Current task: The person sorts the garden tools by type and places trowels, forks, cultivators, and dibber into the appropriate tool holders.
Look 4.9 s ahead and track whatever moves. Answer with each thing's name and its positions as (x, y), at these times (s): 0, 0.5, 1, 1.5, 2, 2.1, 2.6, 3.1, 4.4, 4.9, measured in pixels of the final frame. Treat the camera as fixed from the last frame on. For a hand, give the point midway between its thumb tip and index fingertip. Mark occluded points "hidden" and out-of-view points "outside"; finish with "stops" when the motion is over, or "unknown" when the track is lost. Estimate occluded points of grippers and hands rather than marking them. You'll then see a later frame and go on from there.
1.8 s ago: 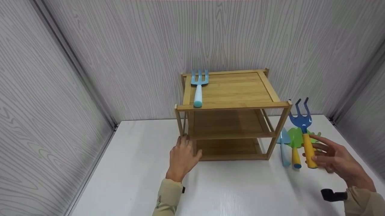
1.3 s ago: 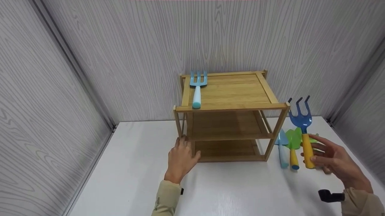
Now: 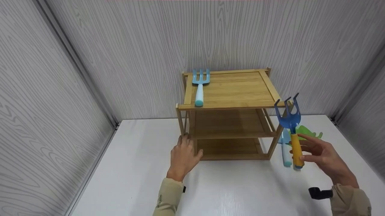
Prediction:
dark blue cultivator with yellow handle: (294, 132) (281, 128) (266, 126) (251, 123) (242, 122) (242, 121) (237, 110) (236, 101) (232, 89) (228, 88)
right hand: (294, 142) (282, 139) (269, 137) (255, 134) (247, 132) (246, 132) (242, 121) (239, 110) (232, 93) (228, 89)

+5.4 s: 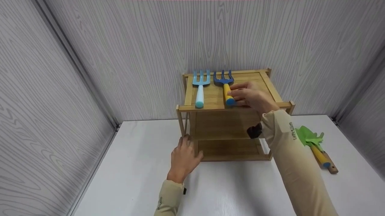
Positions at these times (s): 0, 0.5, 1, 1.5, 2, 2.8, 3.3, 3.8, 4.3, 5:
right hand: (226, 89) (227, 85) (236, 85) (247, 87) (256, 93) (270, 107) (276, 115) (281, 120) (287, 122) (295, 129)

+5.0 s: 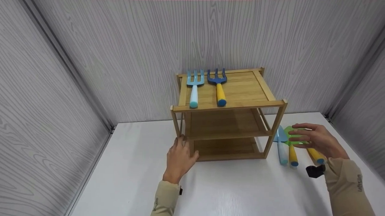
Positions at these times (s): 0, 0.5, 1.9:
right hand: (288, 127) (298, 131) (313, 140)

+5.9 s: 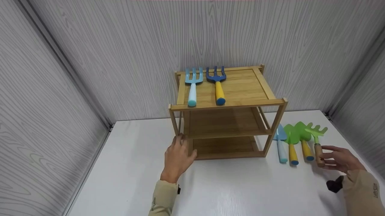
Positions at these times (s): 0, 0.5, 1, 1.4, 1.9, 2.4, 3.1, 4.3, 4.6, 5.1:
green rake with wooden handle: hidden (316, 141) (314, 137) (312, 134) (308, 130) (309, 128) (309, 122) (304, 116) (298, 113) (294, 109)

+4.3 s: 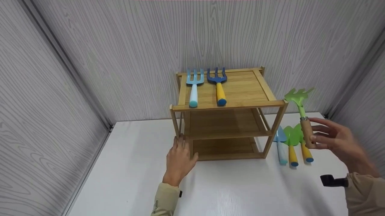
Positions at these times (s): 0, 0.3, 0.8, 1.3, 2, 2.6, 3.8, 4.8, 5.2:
green rake with wooden handle: (304, 118) (299, 114) (294, 111) (285, 108) (267, 104) (262, 97) (248, 85) (243, 81) (243, 81)
right hand: (305, 126) (300, 123) (295, 119) (286, 116) (271, 110) (268, 101) (251, 85) (247, 82) (246, 82)

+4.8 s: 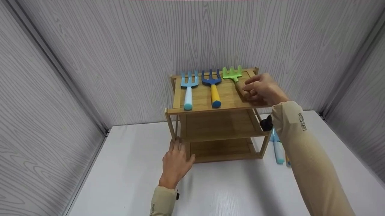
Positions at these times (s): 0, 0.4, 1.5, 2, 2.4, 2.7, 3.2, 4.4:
right hand: (241, 83) (240, 83) (257, 82) (268, 83) (277, 85) (282, 86) (286, 95) (283, 119)

